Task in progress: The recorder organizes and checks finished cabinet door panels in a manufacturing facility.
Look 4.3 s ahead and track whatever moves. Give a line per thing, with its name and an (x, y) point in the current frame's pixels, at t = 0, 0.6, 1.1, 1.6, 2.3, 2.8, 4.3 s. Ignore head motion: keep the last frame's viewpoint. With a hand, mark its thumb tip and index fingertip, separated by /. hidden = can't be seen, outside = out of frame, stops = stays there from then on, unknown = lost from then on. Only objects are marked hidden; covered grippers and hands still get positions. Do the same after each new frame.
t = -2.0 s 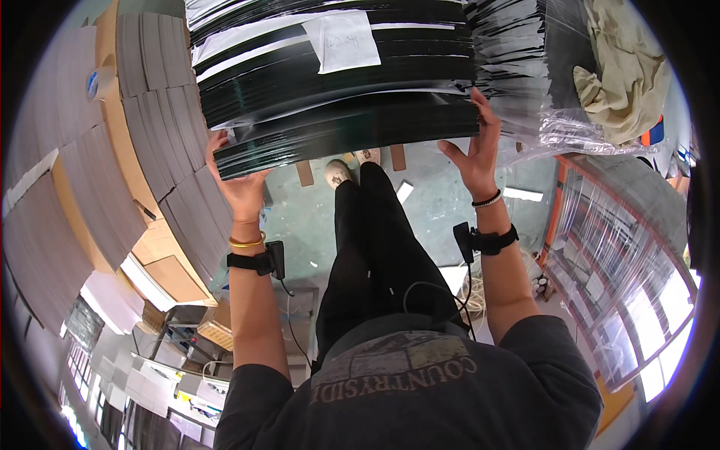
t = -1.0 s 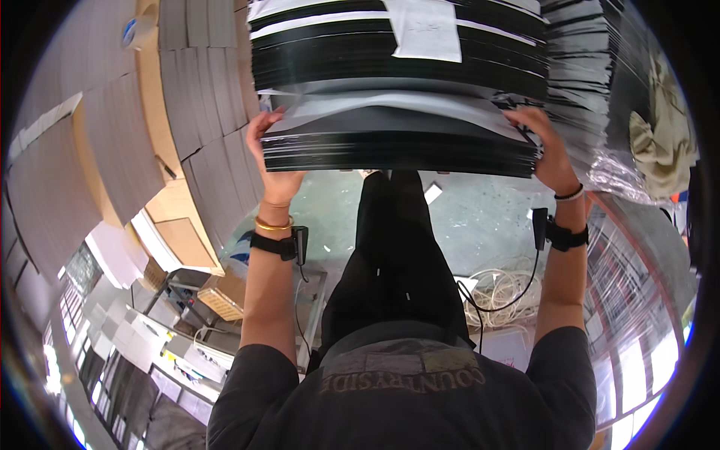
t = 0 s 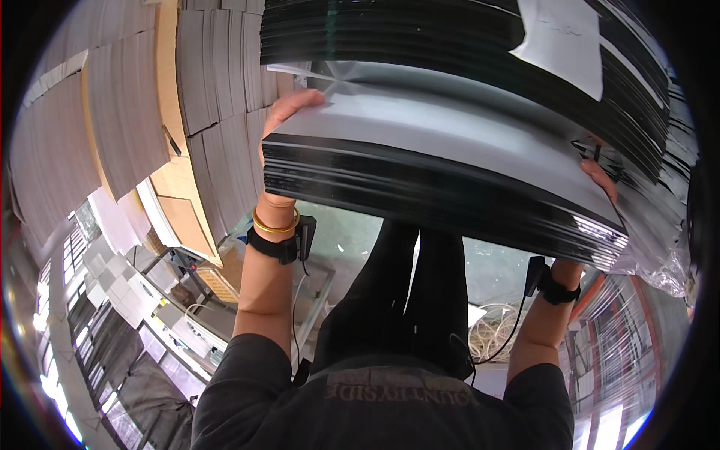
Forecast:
stack of dark gray glass panels: (441, 180) (418, 183) (409, 196) (378, 279) (269, 347) (229, 346) (175, 318)
left hand: (327, 135)/(316, 99) (311, 137)/(322, 107) (306, 143)/(318, 119) (271, 266)/(288, 256) (247, 357)/(270, 338) (237, 367)/(243, 354) (197, 352)/(194, 341)
right hand: (586, 199)/(593, 171) (597, 190)/(598, 166) (583, 208)/(585, 183) (512, 275)/(513, 252) (224, 310)/(248, 295) (188, 308)/(205, 307) (154, 296)/(163, 292)

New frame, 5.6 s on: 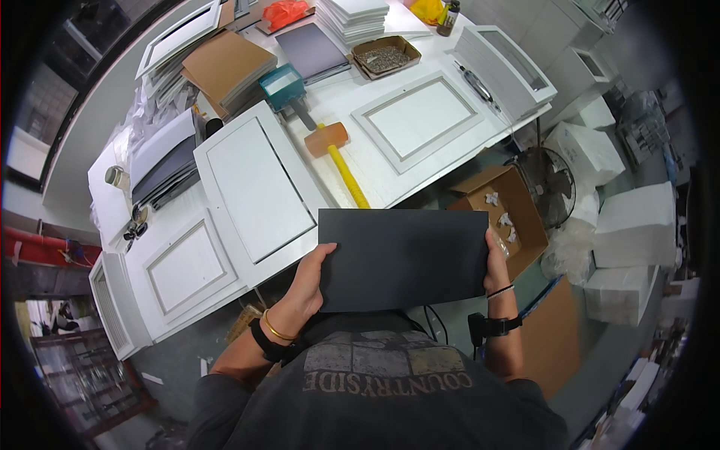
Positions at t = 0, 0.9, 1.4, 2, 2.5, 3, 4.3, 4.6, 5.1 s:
stack of dark gray glass panels: (403, 259) (383, 173) (380, 106) (326, 48) (313, 54) (312, 60) (310, 65) (307, 49) (307, 49)
left hand: (333, 247)/(347, 250) (329, 196)/(338, 193) (357, 137)/(358, 135) (344, 80)/(342, 79) (339, 71)/(337, 70) (336, 68)/(334, 70) (343, 74)/(345, 74) (401, 78)/(406, 78) (438, 155)/(429, 139)
right hand: (492, 229)/(474, 230) (422, 103)/(415, 123) (379, 43)/(387, 62) (294, 9)/(302, 12) (271, 19)/(284, 21) (276, 29)/(286, 28) (278, 29)/(280, 26) (305, 25)/(300, 22) (415, 23)/(395, 26)

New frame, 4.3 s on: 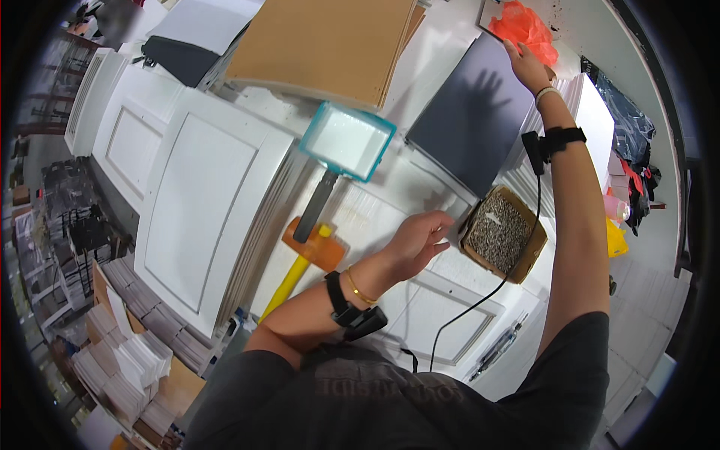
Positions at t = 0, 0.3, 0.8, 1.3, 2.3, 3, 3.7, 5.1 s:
stack of dark gray glass panels: (472, 116) (476, 131) (476, 131) (476, 131) hidden hidden hidden hidden
left hand: (445, 219)/(452, 217) (397, 386)/(424, 367) (282, 440)/(312, 421) (143, 403)/(148, 383) (80, 340)/(77, 337) (58, 314)/(56, 312) (58, 261)/(58, 260) (72, 261)/(77, 272)
right hand: (506, 42)/(516, 42) (520, 116)/(528, 93) (480, 432)/(504, 372) (184, 410)/(193, 389) (103, 276)/(107, 280) (98, 252)/(107, 256) (78, 188)/(81, 189) (65, 235)/(64, 235)

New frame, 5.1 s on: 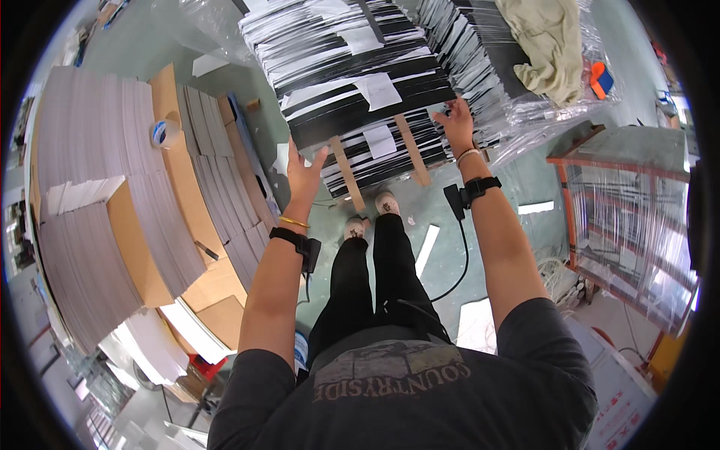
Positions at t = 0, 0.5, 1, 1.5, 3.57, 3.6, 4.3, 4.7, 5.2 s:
stack of mirror panels: (369, 115) (369, 115) (370, 128) (374, 133) (376, 142) (376, 142) (376, 142) (378, 145) (375, 151)
left hand: (327, 150)/(296, 133) (327, 147)/(293, 139) (324, 153)/(293, 145) (329, 161)/(301, 152) (334, 172)/(293, 147) (334, 173)/(294, 147) (329, 173)/(303, 143) (329, 176)/(299, 148) (327, 174)/(304, 151)
right hand: (432, 116)/(445, 95) (427, 118)/(443, 93) (429, 121)/(444, 96) (433, 127)/(448, 103) (447, 135)/(444, 102) (447, 134)/(444, 102) (446, 132)/(439, 101) (449, 137)/(447, 98) (440, 138)/(442, 106)

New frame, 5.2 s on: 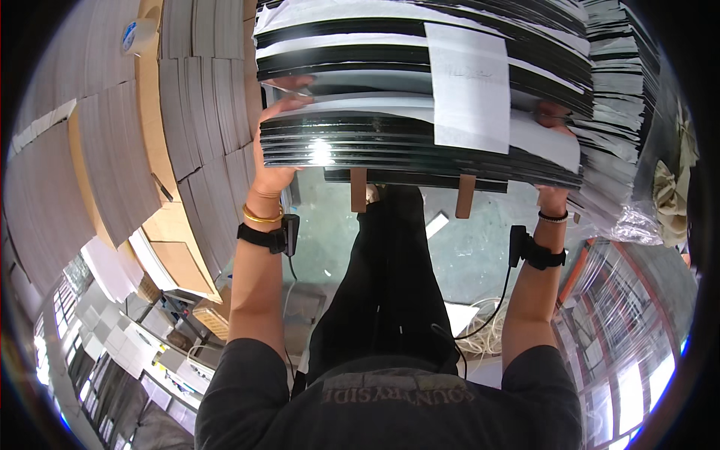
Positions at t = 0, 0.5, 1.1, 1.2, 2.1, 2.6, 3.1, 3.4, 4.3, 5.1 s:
stack of mirror panels: (419, 144) (403, 143) (396, 142) (393, 144) (324, 338) (255, 377) (228, 377) (208, 365) (150, 336) (137, 327)
left hand: (322, 161)/(301, 103) (336, 150)/(310, 113) (306, 149)/(292, 120) (284, 152)/(274, 124) (255, 347)/(274, 333) (242, 372)/(255, 369) (247, 391)/(253, 380) (229, 383)/(237, 374) (153, 348)/(162, 348) (148, 350)/(150, 345)
right hand: (522, 176)/(548, 129) (558, 164)/(548, 122) (584, 210)/(578, 170) (594, 223)/(591, 181) (340, 331)/(366, 311) (229, 369)/(236, 364) (188, 364)/(193, 359) (173, 350)/(177, 347) (133, 312)/(135, 315) (120, 301)/(122, 301)

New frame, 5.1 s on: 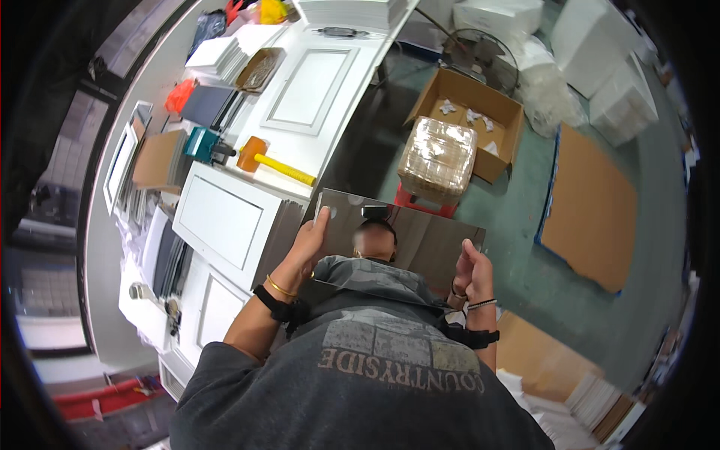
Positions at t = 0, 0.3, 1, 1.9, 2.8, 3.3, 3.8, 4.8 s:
stack of mirror panels: (396, 247) (387, 198) (329, 132) (230, 83) (211, 108) (209, 111) (216, 110) (193, 97)
left hand: (325, 209)/(333, 230) (311, 198)/(321, 217) (291, 178)/(307, 186) (250, 115)/(260, 109) (233, 98)/(241, 103) (237, 102)/(241, 105) (231, 100)/(235, 101) (272, 79)/(281, 77)
right hand: (470, 242)/(464, 245) (450, 164)/(446, 171) (352, 74)/(361, 79) (204, 73)/(212, 72) (173, 114)/(185, 109) (177, 118)/(188, 109) (185, 106)/(184, 101) (147, 55)/(153, 64)

